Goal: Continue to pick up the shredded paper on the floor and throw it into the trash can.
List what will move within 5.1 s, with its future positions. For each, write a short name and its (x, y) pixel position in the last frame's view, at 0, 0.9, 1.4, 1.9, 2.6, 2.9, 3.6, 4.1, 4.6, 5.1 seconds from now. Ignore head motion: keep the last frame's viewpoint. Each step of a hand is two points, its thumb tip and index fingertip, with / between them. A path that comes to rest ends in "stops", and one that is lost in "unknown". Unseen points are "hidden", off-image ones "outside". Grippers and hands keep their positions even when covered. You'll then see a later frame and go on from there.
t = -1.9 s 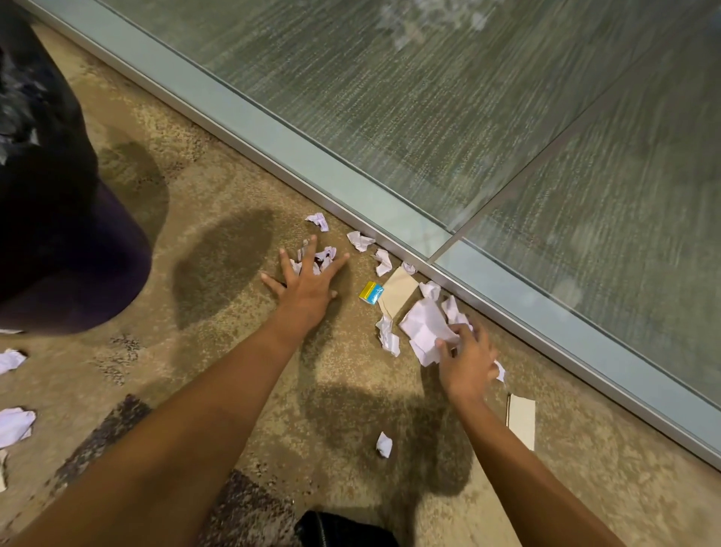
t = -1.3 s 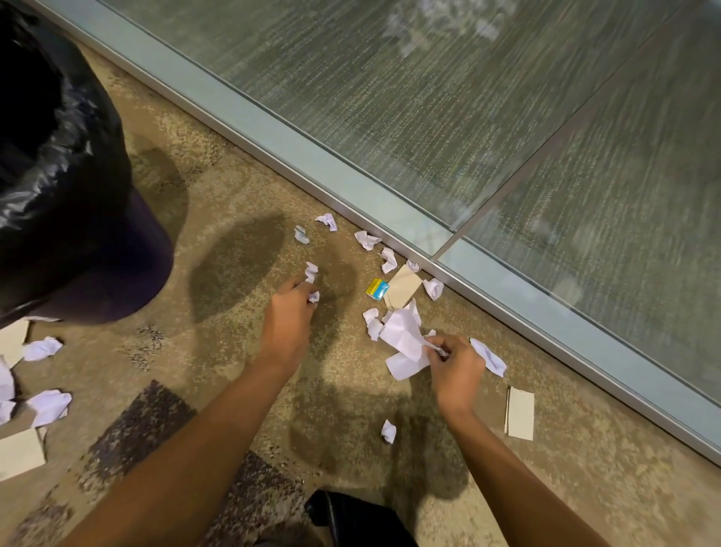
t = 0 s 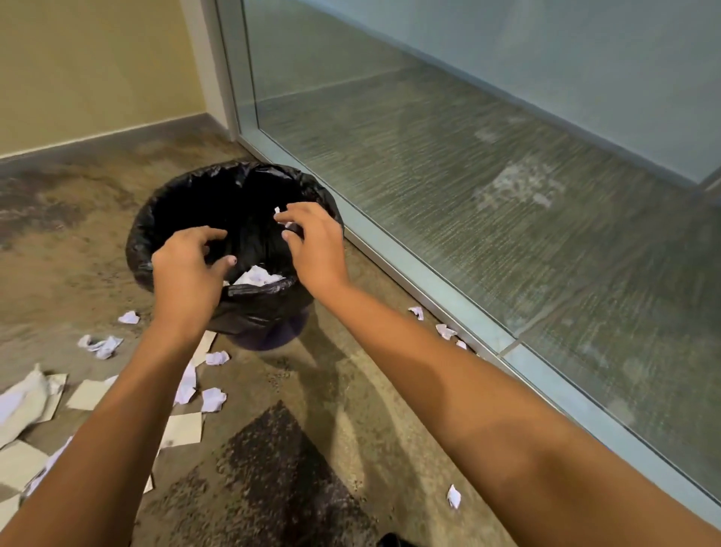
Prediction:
long white paper scrap: (551, 455) (551, 455) (551, 455) (541, 452) (537, 454) (541, 461) (509, 424) (475, 385) (487, 384) (458, 339)
beige cardboard piece: (578, 515) (578, 515) (578, 515) hidden hidden hidden (511, 450) (468, 408) (470, 411) (442, 385)
blue and yellow wrapper: (452, 371) (452, 371) (452, 371) (452, 371) (452, 371) (447, 364) (424, 372) (415, 364) (404, 354) (347, 305)
small crumpled white paper: (454, 496) (454, 496) (454, 496) (454, 502) (465, 425) (463, 398) (434, 402) (422, 397) (422, 384) (376, 350)
twisted white paper scrap: (465, 396) (465, 396) (465, 396) (465, 396) (472, 392) (464, 389) (444, 382) (430, 375) (428, 360) (378, 333)
left hand: (232, 259)/(222, 231) (289, 263)/(297, 261) (420, 402)/(424, 382) (438, 543)/(460, 504) (465, 430)/(466, 421) (465, 404)/(464, 396) (436, 390)/(433, 380) (423, 384)/(418, 374) (422, 368)/(416, 357) (372, 327)/(365, 313)
right hand: (296, 235)/(284, 218) (362, 252)/(349, 244) (514, 449)/(517, 425) (549, 489)/(550, 457) (541, 488)/(535, 443) (546, 476)/(546, 449) (518, 428)/(516, 419) (480, 393)/(481, 383) (490, 390)/(493, 380) (460, 345)/(457, 334)

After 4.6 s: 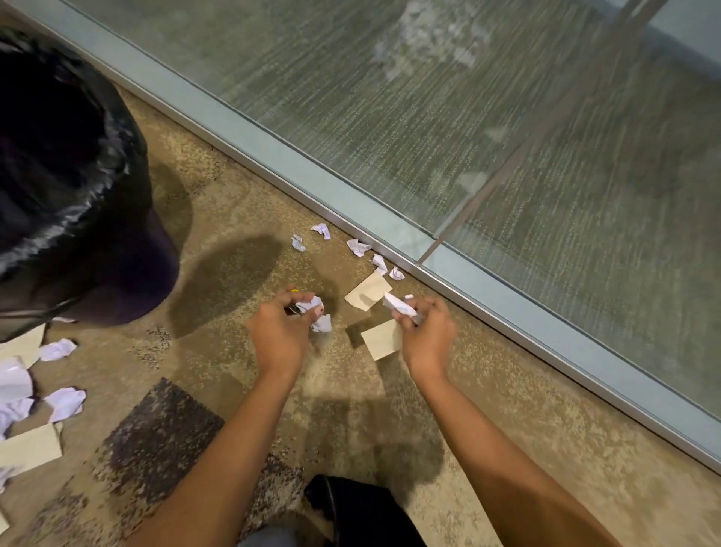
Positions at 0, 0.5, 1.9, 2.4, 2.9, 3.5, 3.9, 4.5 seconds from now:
long white paper scrap: (399, 305) (318, 307) hidden hidden hidden hidden hidden hidden
beige cardboard piece: (382, 339) (284, 432) hidden hidden hidden hidden hidden hidden
blue and yellow wrapper: (294, 293) (115, 277) hidden hidden hidden hidden hidden hidden
small crumpled white paper: (322, 324) (177, 353) hidden hidden hidden hidden hidden hidden
twisted white paper scrap: (310, 305) (155, 296) hidden hidden hidden hidden hidden hidden
small crumpled white paper: (321, 230) (321, 230) (321, 230) (321, 230) (321, 230) (321, 230) (330, 230) (351, 231)
left hand: (318, 307)/(310, 293) (154, 310)/(137, 288) outside (181, 278)/(185, 275) (287, 317)/(291, 314) (307, 265)/(300, 232) (328, 256)/(336, 230) (369, 261)/(355, 242)
right hand: (403, 310)/(406, 298) (324, 293)/(317, 280) (14, 171)/outside (362, 290)/(346, 281) (399, 327)/(414, 302) (395, 333)/(394, 297) (387, 335)/(388, 301) (385, 330)/(388, 302)

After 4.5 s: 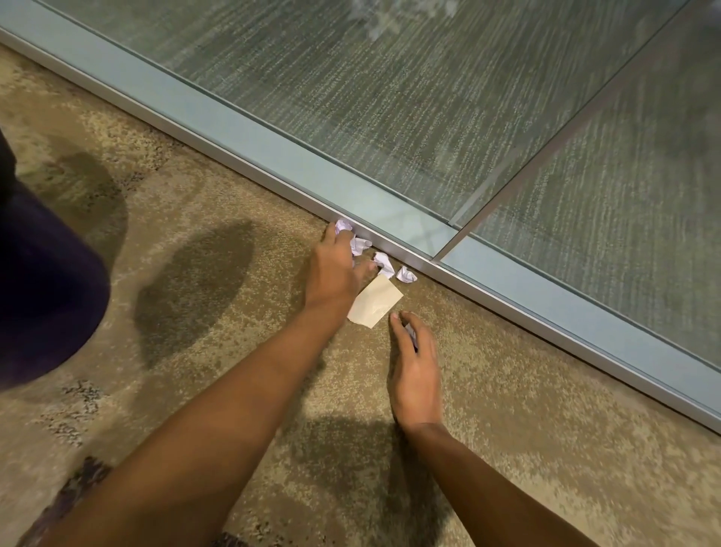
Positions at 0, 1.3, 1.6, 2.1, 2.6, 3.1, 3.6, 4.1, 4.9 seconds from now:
beige cardboard piece: (375, 301) (369, 349) (340, 329) outside outside outside hidden hidden hidden
small crumpled white paper: (344, 226) (241, 318) (168, 341) hidden hidden hidden hidden hidden hidden
small crumpled white paper: (359, 245) (253, 343) (188, 373) hidden hidden hidden hidden hidden hidden
small crumpled white paper: (383, 264) (383, 264) (383, 264) (383, 264) (383, 264) (383, 264) (364, 279) (332, 318) outside
tiny crumpled white paper: (407, 274) (407, 274) (407, 274) (407, 274) (407, 274) (407, 274) (382, 292) (346, 318) (37, 443)
small grey crumpled scrap: hidden (342, 278) (342, 278) (342, 278) (342, 278) (342, 278) (327, 304) (308, 341) hidden
pointed white paper scrap: (410, 334) hidden (350, 336) outside hidden hidden hidden hidden hidden
left hand: (371, 263)/(350, 239) (251, 336)/(260, 335) (175, 360)/(189, 347) unknown
right hand: (399, 351)/(399, 313) (367, 353)/(353, 325) (355, 330)/(338, 325) outside (63, 182)/outside (394, 308)/(400, 271) (363, 299)/(352, 280) (338, 332)/(332, 316) outside

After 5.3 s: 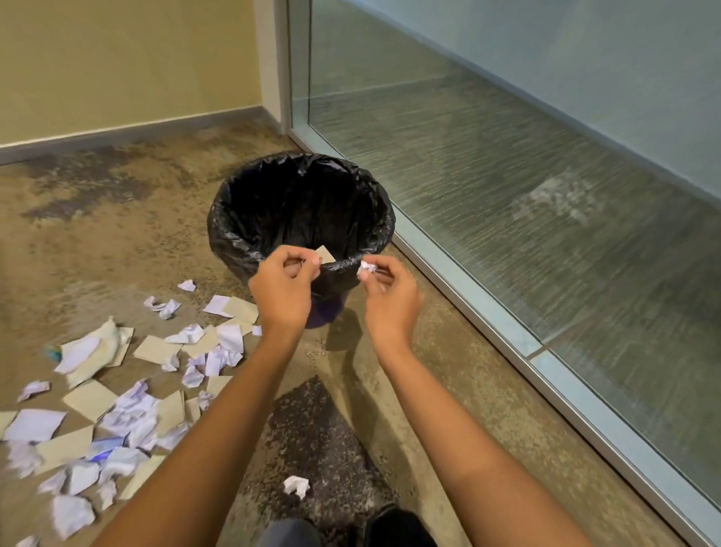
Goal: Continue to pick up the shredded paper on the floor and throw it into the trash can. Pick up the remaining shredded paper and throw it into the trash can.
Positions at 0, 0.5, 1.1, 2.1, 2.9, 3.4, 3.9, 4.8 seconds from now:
small crumpled white paper: (296, 486) (296, 486) (296, 486) (275, 447) (299, 335) (317, 223) hidden hidden
flat white paper rectangle: hidden hidden (148, 520) outside (183, 368) (288, 233) hidden hidden
small crumpled white paper: hidden hidden outside hidden hidden (295, 207) hidden hidden
left hand: (315, 256)/(316, 258) (278, 238)/(282, 227) (216, 447)/(208, 441) outside/(98, 542) (204, 346)/(194, 338) (285, 201)/(258, 186) (245, 282)/(248, 277) (48, 525)/(51, 518)
right hand: (366, 271)/(365, 261) (356, 258)/(343, 239) (308, 460)/(305, 452) (280, 452)/(274, 445) (307, 323)/(306, 317) (331, 219)/(323, 198) (348, 284)/(333, 272) (217, 432)/(194, 434)

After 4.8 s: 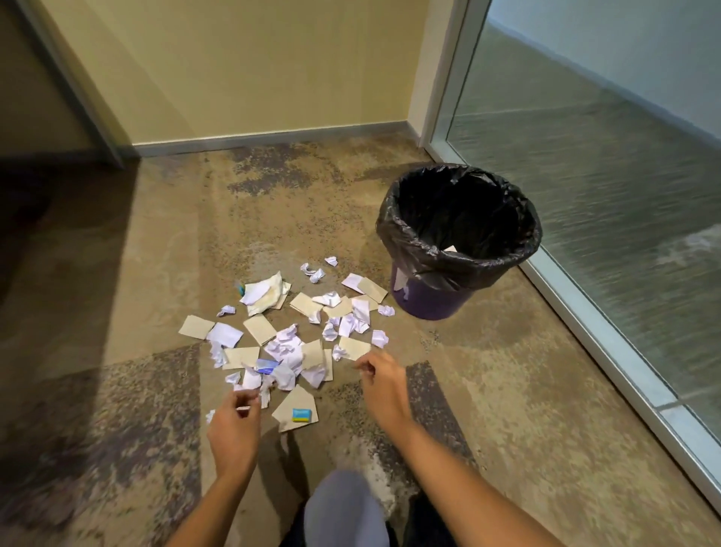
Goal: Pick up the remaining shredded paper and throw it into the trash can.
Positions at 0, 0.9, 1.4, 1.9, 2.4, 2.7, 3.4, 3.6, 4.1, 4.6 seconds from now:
beige cardboard piece: (312, 353) (316, 363) (318, 368) (353, 304) (447, 204) (464, 210) (441, 246) (441, 246) hidden hidden
crumpled white paper wad: hidden (258, 389) (276, 390) (295, 348) (405, 208) (426, 209) hidden hidden hidden hidden
bunch of creased white paper: (359, 314) (359, 314) (359, 314) (359, 314) (359, 314) (359, 314) (359, 314) (359, 314) (341, 318) (342, 344)
beige cardboard piece: (354, 348) (354, 348) (354, 348) (354, 348) (354, 348) (354, 348) (354, 348) (354, 348) (338, 355) hidden
left hand: (255, 396)/(255, 393) (292, 404)/(270, 375) (272, 402)/(277, 393) (307, 340)/(308, 332) (413, 207)/(416, 203) (439, 214)/(438, 195) (316, 312)/(317, 305) (298, 353)/(279, 329) (289, 386)/(272, 338) (280, 374)/(279, 367)
right hand: (368, 372)/(353, 367) (295, 382)/(287, 342) (326, 386)/(320, 375) (361, 313)/(357, 309) (444, 216)/(442, 211) (449, 218)/(448, 208) (367, 314)/(355, 307) (357, 335)/(352, 315) (332, 360)/(323, 323) (357, 362)/(343, 348)

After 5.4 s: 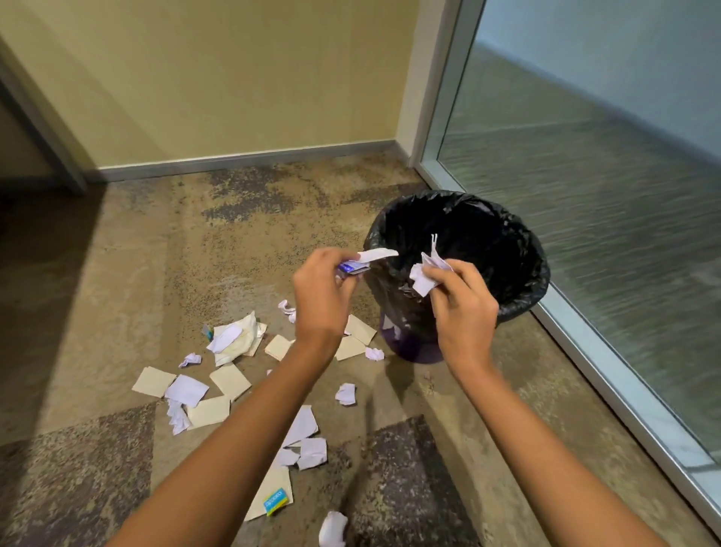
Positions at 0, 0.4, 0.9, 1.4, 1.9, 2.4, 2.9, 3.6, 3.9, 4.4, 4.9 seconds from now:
shiny blue and white wrapper: (354, 266) (424, 239) hidden hidden hidden hidden hidden hidden hidden hidden hidden
bunch of creased white paper: (429, 268) (464, 239) (451, 289) hidden hidden hidden hidden hidden hidden hidden hidden
curled white paper scrap: (332, 529) (332, 529) (332, 529) (332, 529) (332, 529) (332, 529) (332, 529) (317, 505) (312, 497) (302, 480) (319, 382)
large beige cardboard piece: (270, 491) (270, 491) (270, 491) (270, 491) (270, 491) (270, 491) (270, 491) (279, 472) (277, 473) (253, 475) (273, 362)
flat white paper rectangle: (301, 425) (301, 425) (301, 425) (301, 425) (301, 425) (301, 425) (301, 425) (301, 425) (282, 418) (285, 442) (316, 344)
creased white paper square: (312, 452) (312, 452) (312, 452) (312, 452) (312, 452) (312, 452) (312, 452) (308, 430) (310, 439) (313, 456) (353, 363)
left hand: (357, 274)/(356, 256) (430, 246)/(430, 234) (437, 261)/(444, 244) (408, 314)/(413, 304) (212, 417)/(225, 404) (196, 461)/(209, 442) (276, 497)/(258, 450) (264, 486)/(263, 454) (262, 482)/(262, 469) (250, 476)/(244, 463) (281, 358)/(274, 359)
right hand: (442, 285)/(434, 270) (476, 260)/(462, 243) (497, 277)/(476, 259) (488, 327)/(466, 316) (370, 379)/(337, 367) (310, 430)/(292, 414) (309, 501)/(352, 455) (299, 445)/(294, 410) (286, 464)/(269, 420) (314, 463)/(304, 459) (342, 352)/(337, 348)

